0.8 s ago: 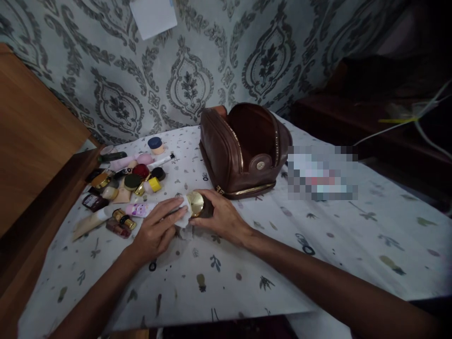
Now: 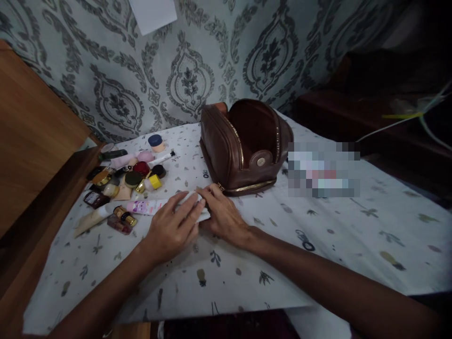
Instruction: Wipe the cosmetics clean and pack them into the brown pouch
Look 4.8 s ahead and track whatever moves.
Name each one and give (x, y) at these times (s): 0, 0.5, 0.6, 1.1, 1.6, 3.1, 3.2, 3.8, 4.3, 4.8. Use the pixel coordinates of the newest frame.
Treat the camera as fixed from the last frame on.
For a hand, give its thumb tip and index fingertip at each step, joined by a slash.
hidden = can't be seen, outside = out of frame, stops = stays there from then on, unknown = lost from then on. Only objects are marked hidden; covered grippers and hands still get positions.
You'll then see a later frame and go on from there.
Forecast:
white wipe: (198, 207) (186, 222) (185, 223) (177, 211) (196, 212) (182, 218) (186, 213) (186, 203) (178, 212) (177, 210)
left hand: (195, 219)/(208, 201) (196, 218)/(185, 209) (194, 216)/(185, 209) (183, 209)/(184, 193) (194, 226)/(199, 209) (180, 208)/(186, 197) (184, 213)/(190, 197) (182, 212)/(188, 194) (174, 207)/(181, 187) (177, 207)/(180, 185)
right hand: (200, 216)/(191, 195) (195, 218)/(193, 196) (194, 218)/(192, 194) (188, 222)/(190, 184) (192, 216)/(190, 184) (195, 209)/(198, 188) (194, 209)/(194, 187) (192, 209)/(197, 191) (190, 205)/(203, 197) (191, 198)/(206, 195)

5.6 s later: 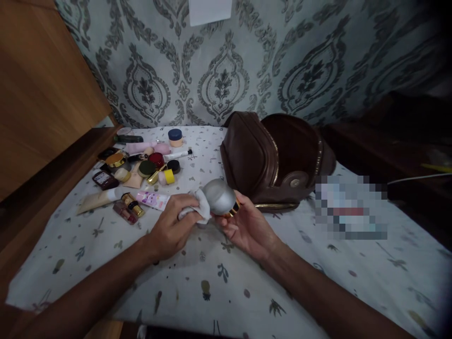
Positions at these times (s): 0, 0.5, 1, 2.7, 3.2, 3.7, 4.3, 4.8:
frosted jar with gold lid: (221, 199) (217, 208) (208, 211) hidden hidden hidden hidden hidden
white wipe: (198, 208) (200, 209) (186, 208) hidden (189, 224) (191, 229) (183, 221) (104, 146)
left hand: (195, 219)/(205, 220) (189, 215)/(205, 209) (201, 220)/(201, 192) unknown
right hand: (229, 192)/(220, 196) (222, 196)/(217, 201) (214, 214)/(213, 197) unknown

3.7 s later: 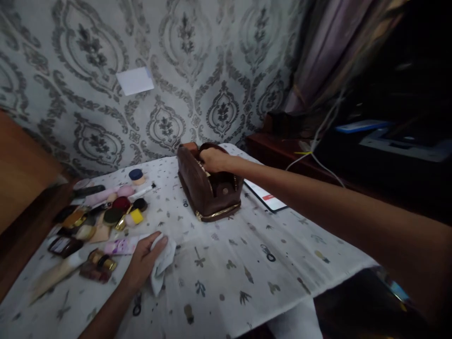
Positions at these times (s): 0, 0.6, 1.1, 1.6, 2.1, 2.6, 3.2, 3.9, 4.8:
frosted jar with gold lid: (76, 218) (76, 218) (72, 217) (67, 216) (169, 246) (172, 254) (174, 245) (171, 241) (168, 254)
white wipe: (162, 261) (151, 257) (60, 211) (57, 211) (163, 249) (162, 231) (161, 248) (177, 263) (144, 243)
left hand: (170, 238)/(163, 251) (154, 232)/(150, 248) (70, 210)/(70, 208) (75, 206)/(60, 212) (176, 254)/(170, 237) (156, 224)/(159, 209) (173, 256)/(164, 234) (174, 266)/(180, 261) (148, 235)/(149, 237)
right hand: (200, 168)/(203, 167) (175, 235)/(168, 236) (165, 247)/(160, 251) (164, 248)/(159, 253) (163, 267)/(158, 230) (166, 264)/(161, 235) (168, 264)/(162, 240) (176, 249)/(163, 229) (166, 269)/(154, 229)

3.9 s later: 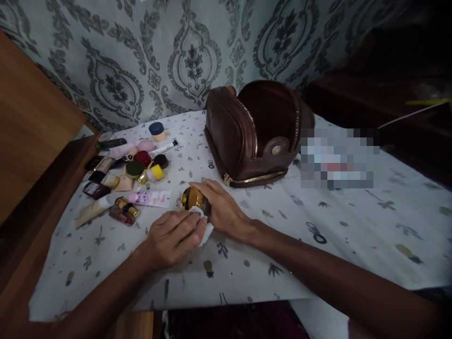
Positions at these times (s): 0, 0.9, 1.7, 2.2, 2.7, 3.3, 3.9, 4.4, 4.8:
frosted jar with gold lid: (195, 201) (191, 212) (195, 198) (195, 199) (200, 199) (200, 202) (193, 209) (196, 203) (191, 210)
white wipe: (202, 224) (165, 198) (172, 205) (178, 208) (180, 206) (187, 216) (180, 207) (187, 218) (175, 208)
left hand: (198, 226)/(206, 222) (170, 191)/(171, 193) (174, 203)/(176, 195) (177, 210)/(185, 200) (174, 208)/(185, 201) (179, 216)/(194, 207) (175, 209)/(188, 201) (183, 218)/(196, 210) (175, 207)/(184, 197)
right hand: (200, 209)/(186, 187) (189, 226)/(176, 186) (185, 217)/(191, 189) (188, 215)/(187, 188) (199, 211)/(200, 186) (204, 215)/(199, 193) (201, 218)/(191, 199) (196, 220)/(195, 193) (198, 223)/(191, 198)

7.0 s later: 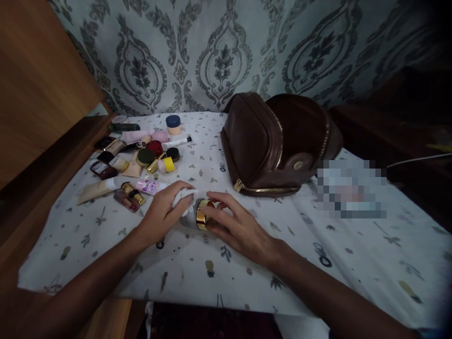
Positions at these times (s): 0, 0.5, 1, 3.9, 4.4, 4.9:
frosted jar with gold lid: (198, 213) (205, 216) (188, 232) (277, 143) (278, 143) (306, 139)
white wipe: (183, 199) (195, 209) (187, 203) hidden hidden (188, 212)
left hand: (192, 195)/(196, 194) (198, 212)/(205, 203) (198, 199)/(196, 209) unknown
right hand: (211, 223)/(197, 211) (200, 234)/(205, 200) (205, 243)/(192, 227) (265, 118)/(269, 110) (265, 117)/(269, 107) (325, 78)/(313, 100)

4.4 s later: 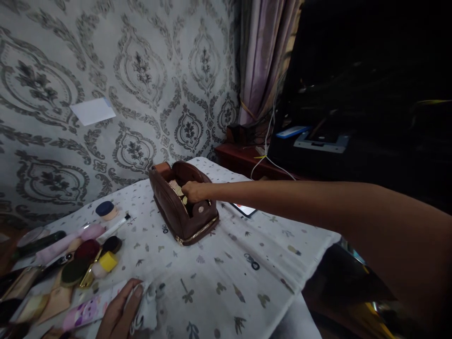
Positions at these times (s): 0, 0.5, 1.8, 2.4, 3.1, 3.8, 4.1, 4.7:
white wipe: hidden (149, 307) (129, 282) (127, 288) stops
round pale pink jar: (32, 236) (32, 236) (32, 236) (32, 236) (32, 236) (60, 240) (82, 243) (125, 249)
right hand: (167, 188)/(168, 179) (174, 172)/(178, 180) (130, 281)/(127, 280) (128, 284)/(126, 285) (132, 276)/(127, 282) (145, 274)/(135, 278) (137, 270)/(129, 277) (132, 253)/(129, 258)

